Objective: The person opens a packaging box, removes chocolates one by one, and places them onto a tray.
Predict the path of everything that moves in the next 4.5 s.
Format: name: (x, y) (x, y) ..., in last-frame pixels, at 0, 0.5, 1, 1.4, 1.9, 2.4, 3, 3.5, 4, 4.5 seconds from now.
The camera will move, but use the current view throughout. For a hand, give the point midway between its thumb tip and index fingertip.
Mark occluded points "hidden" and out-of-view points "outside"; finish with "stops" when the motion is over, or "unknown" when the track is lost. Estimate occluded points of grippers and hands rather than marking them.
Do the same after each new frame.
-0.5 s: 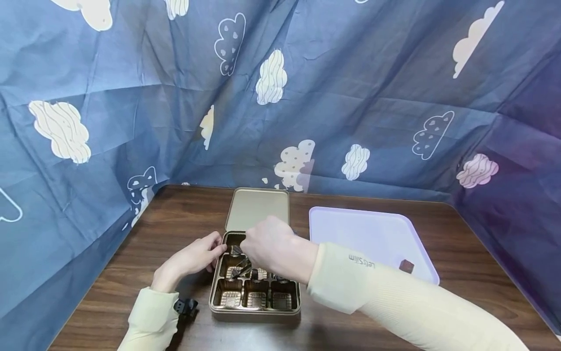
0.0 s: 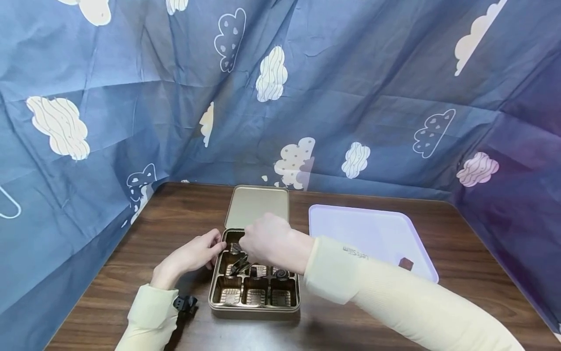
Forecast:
metal tongs: (245, 260) (257, 254) (253, 254) (247, 259) (251, 252) (308, 231) (363, 234) (359, 227) (363, 224) (350, 228)
dark square chocolate: (235, 270) (232, 266) (231, 266) (229, 267) (229, 264) (271, 242) (327, 237) (328, 231) stops
right hand: (265, 253) (280, 253) (274, 254) (269, 261) (274, 252) (328, 233) (380, 237) (375, 230) (377, 231) (364, 233)

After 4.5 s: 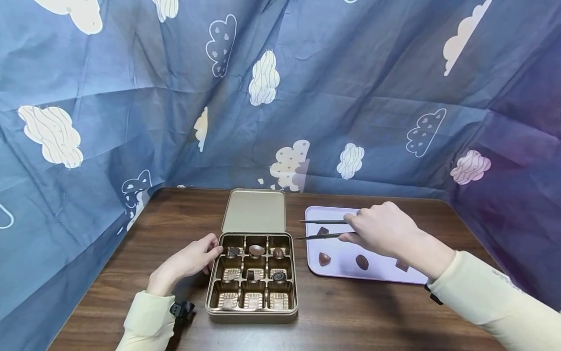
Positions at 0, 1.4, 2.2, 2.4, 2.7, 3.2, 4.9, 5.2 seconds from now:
metal tongs: (345, 228) (272, 253) (269, 258) (271, 256) (281, 247) (336, 218) (362, 237) (359, 234)
small dark rectangular chocolate: (251, 276) (251, 276) (251, 275) (251, 272) (250, 263) (294, 228) (363, 239) (360, 237)
right hand: (358, 233) (294, 250) (288, 256) (292, 257) (303, 247) (354, 223) (376, 218) (373, 211)

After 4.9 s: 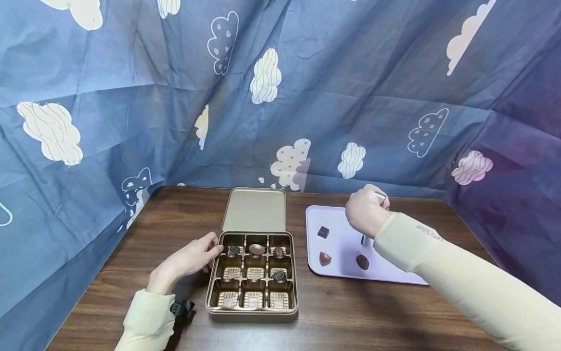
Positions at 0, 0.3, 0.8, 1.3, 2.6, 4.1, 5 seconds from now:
metal tongs: (364, 237) (360, 234) (371, 216) (364, 225) (325, 259) (293, 263) (391, 243)
dark oval chocolate: (280, 276) (280, 276) (280, 276) (280, 276) (280, 276) (278, 274) (339, 250)
right hand: (377, 218) (374, 211) (386, 217) (369, 226) (335, 265) (314, 250) (405, 253)

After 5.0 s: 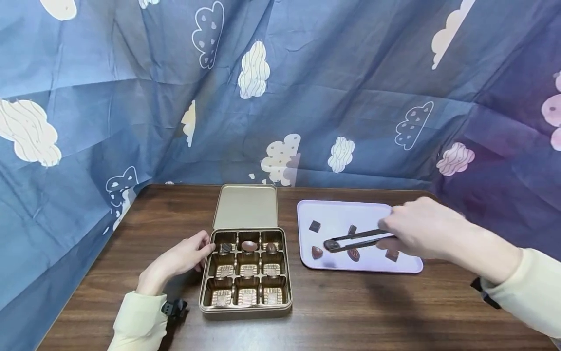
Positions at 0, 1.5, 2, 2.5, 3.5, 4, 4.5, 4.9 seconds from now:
metal tongs: (381, 236) (427, 229) (410, 227) (378, 222) (307, 212) (266, 226) (246, 234) (237, 239)
dark oval chocolate: (331, 245) (389, 233) (384, 236) hidden hidden (384, 235) stops
right hand: (394, 245) (442, 235) (432, 228) unknown

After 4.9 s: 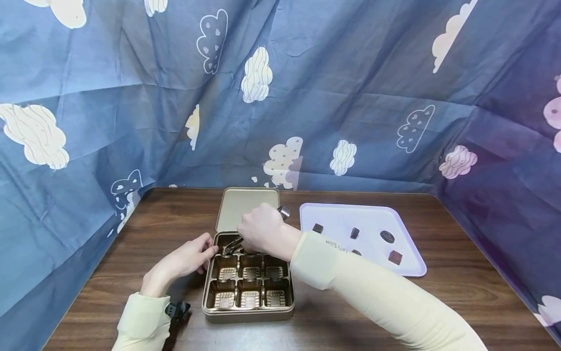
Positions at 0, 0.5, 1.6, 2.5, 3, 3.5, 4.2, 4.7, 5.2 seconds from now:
metal tongs: (240, 241) (243, 240) (235, 242) (274, 209) (325, 194) (338, 200) (336, 202) (334, 196) (309, 187)
dark ridged diamond chocolate: (228, 251) (227, 249) (227, 250) (251, 223) (300, 204) (315, 209) stops
right hand: (259, 237) (261, 237) (256, 231) (291, 211) (338, 194) (351, 200) (346, 203) (346, 198) (319, 189)

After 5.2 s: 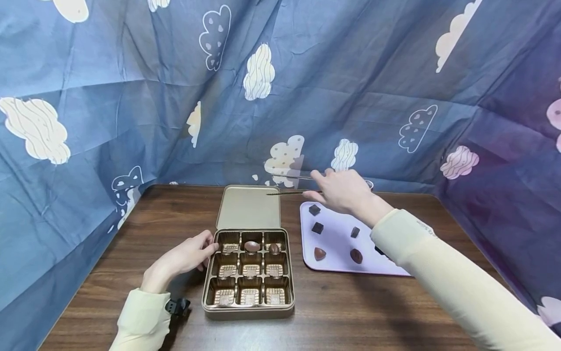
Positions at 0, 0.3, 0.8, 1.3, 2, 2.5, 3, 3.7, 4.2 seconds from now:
metal tongs: (310, 185) (297, 199) (282, 230) (268, 239) (260, 242) (269, 231) (302, 213) (364, 205) (375, 208)
smooth oval milk chocolate: (252, 247) (252, 247) (252, 247) (252, 247) (250, 247) (250, 238) (274, 220) (334, 207) (351, 210)
right hand: (321, 188) (310, 201) (298, 229) (287, 240) (279, 238) (286, 234) (318, 218) (375, 208) (391, 210)

